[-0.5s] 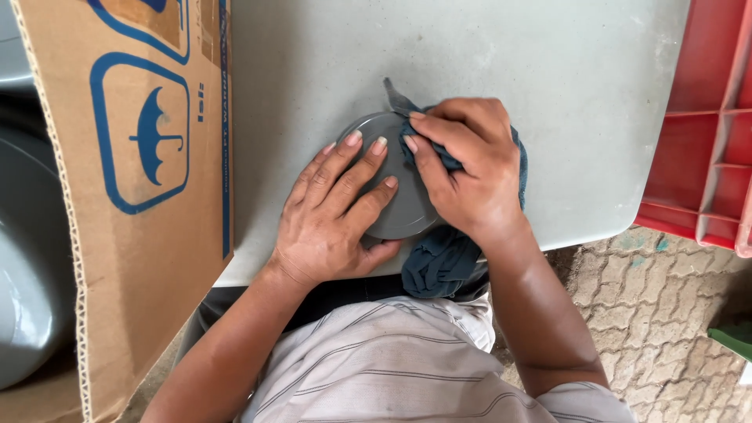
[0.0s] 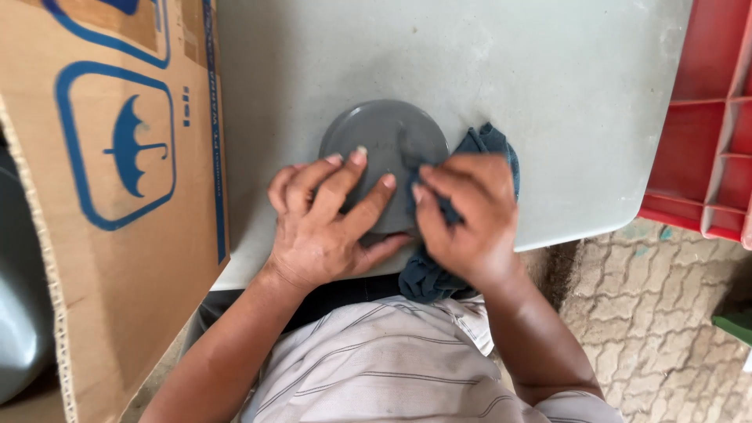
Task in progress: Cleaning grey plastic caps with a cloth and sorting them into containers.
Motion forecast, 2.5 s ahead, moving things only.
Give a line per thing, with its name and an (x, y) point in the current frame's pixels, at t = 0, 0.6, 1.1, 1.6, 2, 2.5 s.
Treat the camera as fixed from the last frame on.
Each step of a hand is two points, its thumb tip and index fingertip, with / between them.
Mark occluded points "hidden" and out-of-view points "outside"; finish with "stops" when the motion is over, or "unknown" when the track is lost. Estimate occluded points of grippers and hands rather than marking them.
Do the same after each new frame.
dark blue cloth: (470, 202) (482, 195) (477, 196) (475, 207) (445, 243) (445, 240)
left hand: (411, 237)/(388, 186) (392, 231)/(384, 178) (397, 229)/(399, 171) (400, 235)/(395, 168) (414, 239)/(388, 189) (409, 232)/(387, 163)
right hand: (419, 185)/(424, 175) (393, 222)/(395, 214) (388, 233)/(388, 212) (402, 198)/(408, 181) (426, 158)/(431, 153) (413, 167)/(416, 160)

